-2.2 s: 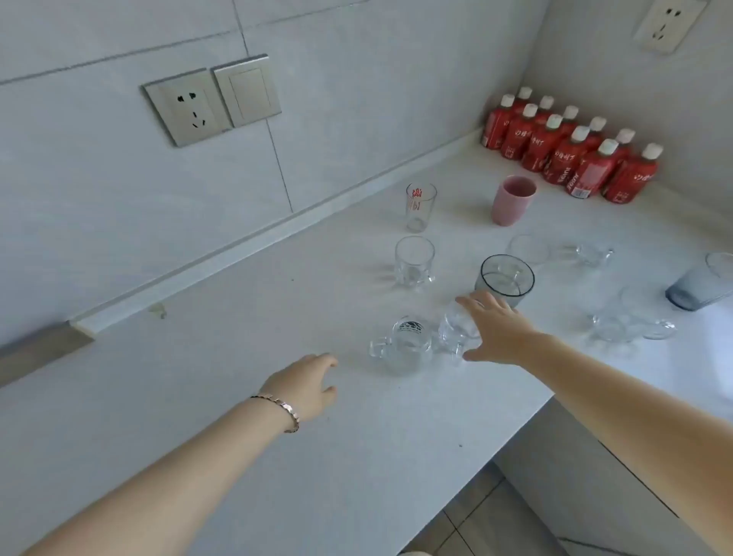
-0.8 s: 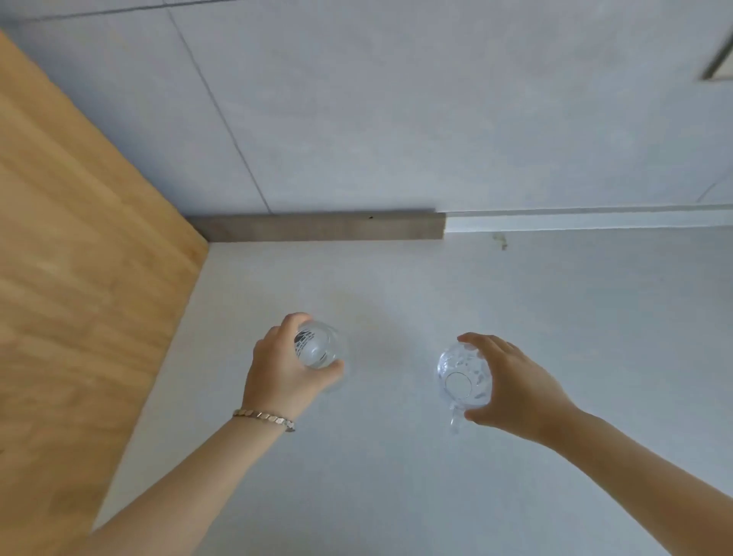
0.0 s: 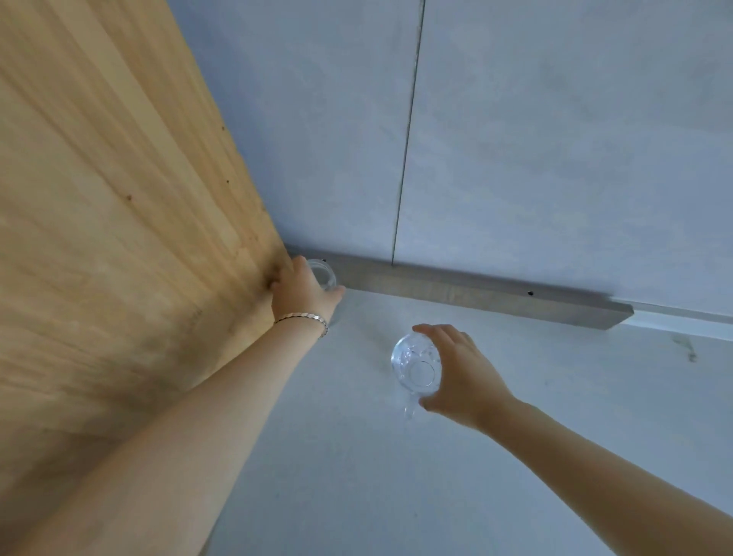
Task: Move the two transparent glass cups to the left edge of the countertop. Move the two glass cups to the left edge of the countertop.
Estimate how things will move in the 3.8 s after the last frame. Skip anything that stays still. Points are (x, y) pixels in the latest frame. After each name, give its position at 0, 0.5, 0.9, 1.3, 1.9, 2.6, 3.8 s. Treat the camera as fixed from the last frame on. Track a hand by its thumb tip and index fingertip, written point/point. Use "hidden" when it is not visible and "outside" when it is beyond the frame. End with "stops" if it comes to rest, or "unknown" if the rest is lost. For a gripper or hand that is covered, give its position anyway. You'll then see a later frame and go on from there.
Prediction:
clear glass mug: (417, 365) (365, 305) (360, 290) stops
left hand: (342, 286)/(307, 273) (333, 294)/(301, 272) (330, 295)/(290, 280) (366, 362)/(365, 344) outside outside outside
right hand: (422, 392)/(410, 322) (364, 341)/(382, 265) (351, 308)/(388, 256) (470, 403)/(468, 379) outside outside outside

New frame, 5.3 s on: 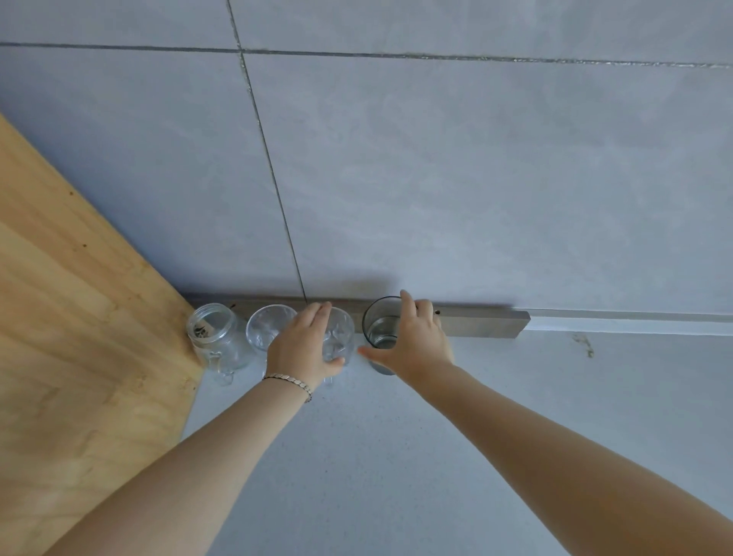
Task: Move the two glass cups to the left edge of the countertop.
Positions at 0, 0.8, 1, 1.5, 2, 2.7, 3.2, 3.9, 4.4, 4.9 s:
glass with red lettering: outside outside outside outside outside outside outside outside (293, 513) (214, 391)
clear glass mug: outside outside outside outside outside outside outside (468, 424) (434, 339) (433, 345)
left hand: (346, 350)/(329, 295) (530, 512)/(524, 507) outside/(667, 534) outside outside outside outside outside/(328, 550) outside/(288, 482) (224, 419)/(207, 373)
right hand: (358, 346)/(402, 285) (646, 551)/(628, 505) outside outside outside outside outside (457, 470)/(462, 384) (421, 361)/(447, 309) (438, 448)/(438, 398)

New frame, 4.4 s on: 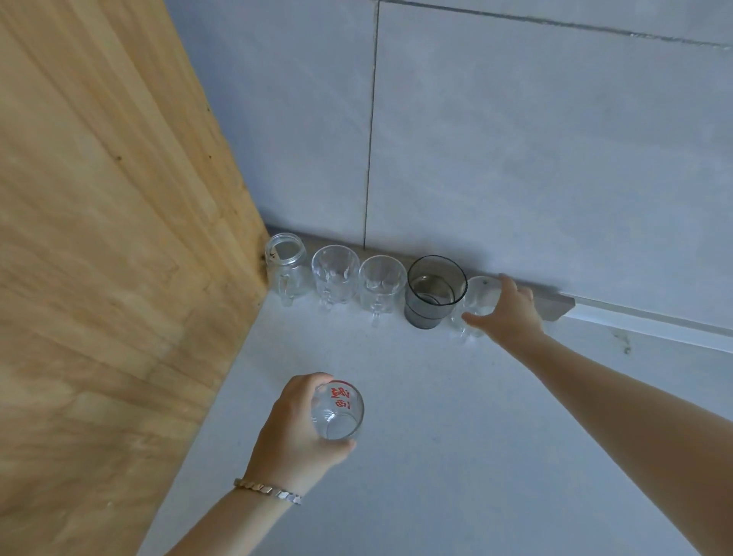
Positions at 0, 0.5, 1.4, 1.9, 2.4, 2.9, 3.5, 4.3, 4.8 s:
glass with red lettering: (337, 410) (282, 304) (252, 316) stops
left hand: (350, 445)/(338, 384) (289, 327)/(279, 288) (379, 425)/(376, 432) outside outside outside unknown
right hand: (463, 319)/(496, 278) (466, 392)/(472, 354) (542, 502)/(531, 468) outside unknown

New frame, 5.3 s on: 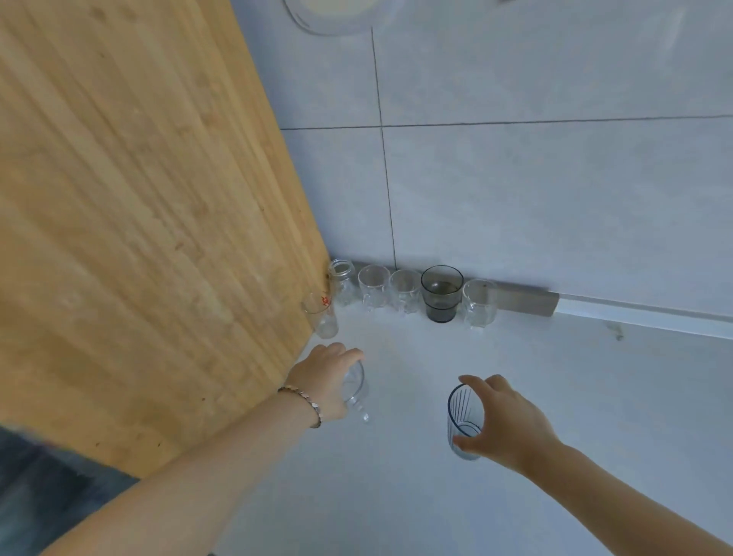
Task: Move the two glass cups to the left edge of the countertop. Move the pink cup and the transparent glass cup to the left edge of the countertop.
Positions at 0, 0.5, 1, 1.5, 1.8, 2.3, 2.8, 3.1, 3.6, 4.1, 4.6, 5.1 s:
clear glass mug: (352, 382) (358, 336) (357, 321) (357, 320) (349, 318) stops
ribbed blue-grey glass: (466, 421) (419, 369) (394, 321) (387, 323) stops
left hand: (344, 403)/(360, 364) (340, 329)/(371, 322) (357, 327)/(363, 294) (352, 326)/(366, 294) (393, 342)/(402, 331) outside outside outside outside outside unknown
right hand: (449, 435)/(456, 370) (398, 369)/(424, 329) (375, 327)/(403, 297) (389, 351)/(418, 323) (466, 411)/(476, 401) outside unknown

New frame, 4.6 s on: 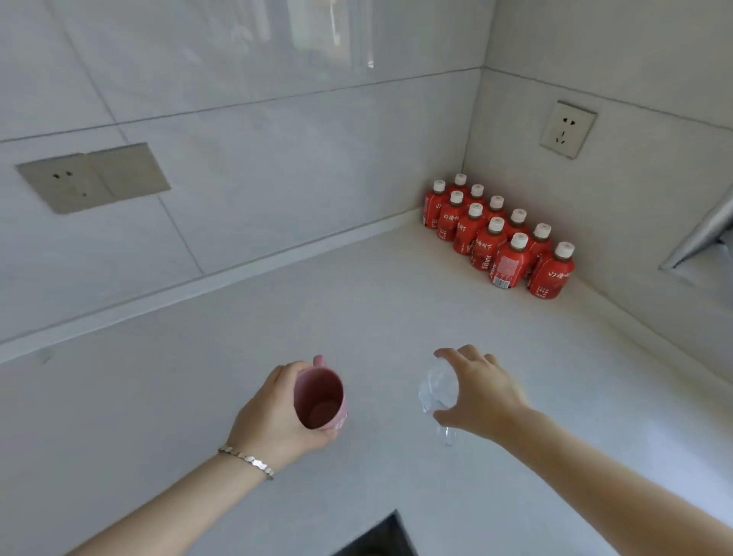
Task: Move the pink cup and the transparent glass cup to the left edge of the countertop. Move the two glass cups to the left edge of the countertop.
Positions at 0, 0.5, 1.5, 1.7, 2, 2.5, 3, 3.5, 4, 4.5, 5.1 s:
pink mug: (320, 399) outside outside outside outside outside outside outside outside outside outside
clear glass mug: (439, 392) outside outside outside outside outside outside outside outside outside outside
left hand: (345, 428)/(322, 381) outside outside outside outside outside outside outside outside outside outside
right hand: (433, 408)/(430, 344) outside/(141, 510) outside outside outside outside outside outside outside outside outside

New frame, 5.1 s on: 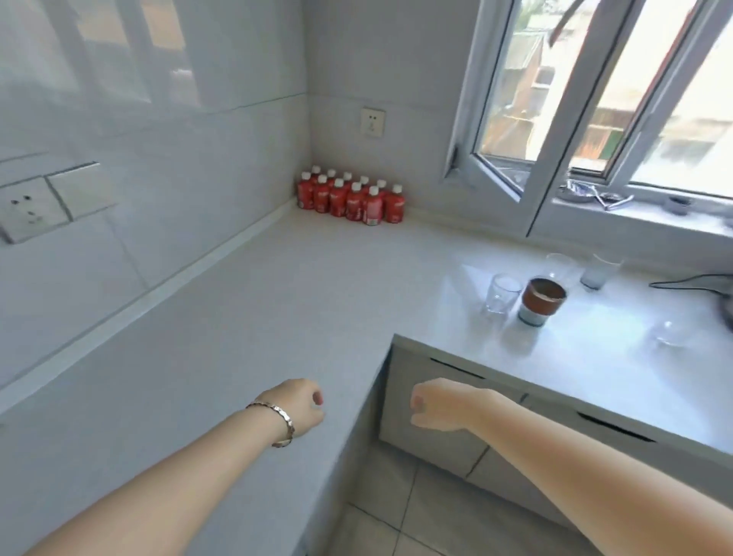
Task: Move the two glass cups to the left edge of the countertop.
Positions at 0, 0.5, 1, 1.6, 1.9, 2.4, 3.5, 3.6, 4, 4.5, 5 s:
clear glass mug: (502, 295) (502, 295) (509, 289) (489, 287) (455, 296) (273, 531) hidden hidden hidden hidden hidden
glass with brown sleeve: (541, 302) (541, 302) (539, 295) (535, 293) (496, 281) (345, 412) outside outside outside hidden hidden
left hand: (320, 407)/(318, 400) (490, 304)/(484, 286) (513, 298)/(513, 277) (507, 293)/(482, 272) (478, 295)/(447, 278) (328, 507)/(247, 499) unknown
right hand: (414, 411)/(418, 402) (580, 333)/(579, 329) (537, 293)/(550, 272) (533, 292)/(531, 269) (503, 288)/(483, 255) (364, 439)/(303, 379) outside outside unknown

